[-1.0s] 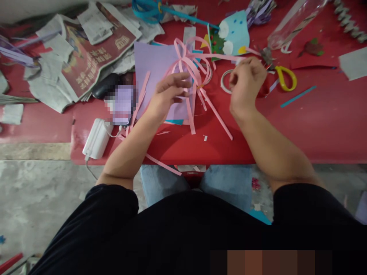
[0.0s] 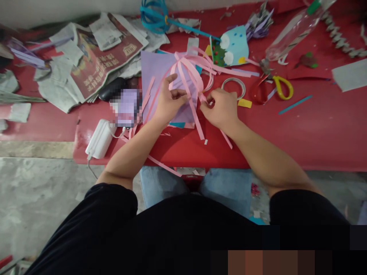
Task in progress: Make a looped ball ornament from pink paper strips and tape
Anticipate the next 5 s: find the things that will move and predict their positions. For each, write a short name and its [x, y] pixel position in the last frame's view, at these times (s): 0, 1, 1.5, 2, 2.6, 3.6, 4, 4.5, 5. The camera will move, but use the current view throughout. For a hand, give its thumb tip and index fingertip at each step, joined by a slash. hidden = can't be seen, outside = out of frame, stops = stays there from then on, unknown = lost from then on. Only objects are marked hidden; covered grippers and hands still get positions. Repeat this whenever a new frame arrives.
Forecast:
pink paper strip ornament: [190, 75] [187, 72] [187, 74] [189, 74] [190, 74] [190, 73] [188, 73] [194, 77] [194, 82]
left hand: [188, 97]/[178, 77] [179, 95]/[153, 70] [186, 97]/[170, 77] [192, 103]/[181, 88] [192, 104]/[183, 85] [191, 105]/[181, 84] [190, 106]/[179, 85] [185, 91]/[169, 75] [194, 100]/[190, 84]
right hand: [203, 102]/[209, 104] [198, 105]/[204, 108] [196, 108]/[201, 110] [196, 109]/[201, 111] [195, 109]/[202, 112] [194, 108]/[202, 112] [194, 109]/[202, 114] [205, 99]/[211, 97] [203, 99]/[203, 101]

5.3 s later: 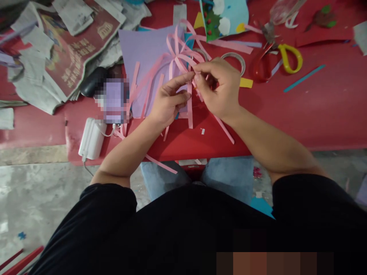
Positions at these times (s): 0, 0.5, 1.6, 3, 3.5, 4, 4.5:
left hand: [190, 94]/[190, 77] [190, 96]/[194, 77] [195, 89]/[171, 55] [196, 91]/[180, 61] [194, 89]/[182, 66] [190, 85]/[178, 63] [183, 83]/[173, 61]
right hand: [197, 77]/[193, 73] [196, 80]/[196, 78] [184, 89]/[194, 92] [184, 90]/[194, 92] [189, 92]/[194, 92] [182, 91]/[191, 88] [185, 85]/[190, 88]

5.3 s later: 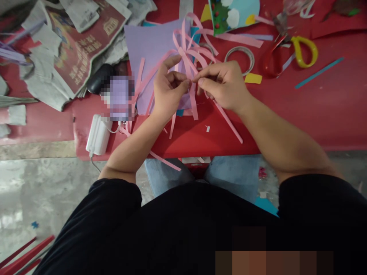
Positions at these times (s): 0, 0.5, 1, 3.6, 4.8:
pink paper strip ornament: [192, 61] [190, 60] [191, 61] [183, 58] [175, 60]
red and yellow scissors: [288, 44] [288, 44] [288, 44] [254, 27] [185, 110]
left hand: [190, 79]/[180, 59] [186, 74]/[179, 63] [194, 79]/[184, 64] [172, 59]/[174, 68] [158, 55]/[157, 70]
right hand: [191, 81]/[199, 88] [196, 78]/[197, 82] [190, 84]/[203, 91] [262, 3]/[238, 27] [179, 111]/[182, 113]

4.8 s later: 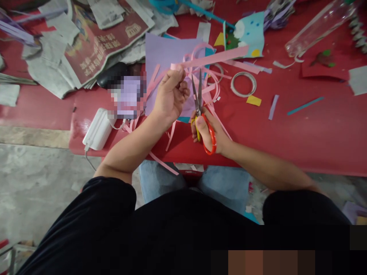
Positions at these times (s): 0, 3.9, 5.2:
pink paper strip ornament: [195, 73] [197, 77] [186, 48]
red and yellow scissors: [201, 118] hidden [260, 80]
left hand: [181, 65]/[177, 78] [194, 79]/[193, 82] [187, 82]/[177, 77]

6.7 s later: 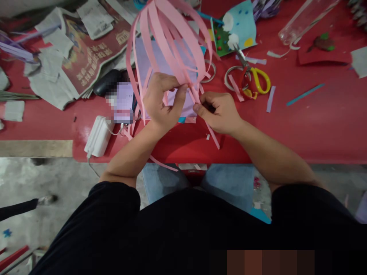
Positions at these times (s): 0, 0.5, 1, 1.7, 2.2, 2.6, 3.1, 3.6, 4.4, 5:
pink paper strip ornament: [171, 46] [173, 47] [171, 48] [174, 46] [172, 49] [175, 53] [181, 45] [183, 45] [183, 44] [179, 46]
left hand: [184, 91]/[182, 87] [185, 94]/[182, 88] [179, 93]/[176, 88] [185, 95]/[179, 87] [189, 96]/[187, 87] [185, 93]/[180, 85] [180, 89]/[162, 66] [185, 79]/[182, 73] [187, 80]/[182, 76] [185, 79]/[181, 80]
right hand: [192, 110]/[202, 112] [191, 110]/[204, 111] [191, 111]/[201, 112] [191, 111]/[204, 112] [188, 113]/[202, 114] [190, 111]/[200, 114] [195, 98]/[205, 108] [197, 95]/[208, 106] [197, 95]/[206, 108] [196, 99]/[199, 110]

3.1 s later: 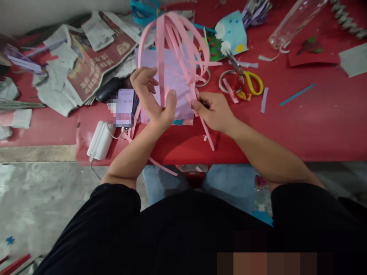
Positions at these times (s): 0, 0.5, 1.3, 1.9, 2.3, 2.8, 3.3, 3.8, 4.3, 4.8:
pink paper strip ornament: [175, 55] [176, 55] [176, 54] [172, 56] [173, 59] [176, 62] [177, 64] [176, 72] [177, 82] [177, 85]
white tape roll: [231, 82] [231, 82] [231, 82] [231, 82] [231, 82] [231, 82] [231, 82] [231, 82] [227, 80] [230, 61]
left hand: [175, 94]/[158, 74] [180, 85]/[177, 79] [182, 86]/[178, 81] [179, 85]/[177, 85] [184, 89]/[181, 92] [184, 89]/[182, 92] [184, 91]/[182, 93] [178, 93]/[177, 94] [179, 93]/[173, 91] [183, 92]/[175, 96]
right hand: [190, 101]/[201, 111] [191, 99]/[203, 109] [191, 99]/[201, 110] [190, 103]/[195, 113] [186, 106]/[195, 114] [186, 106]/[199, 113] [186, 106]/[199, 113] [191, 102]/[197, 108] [226, 91]/[226, 87] [234, 69]/[229, 69]

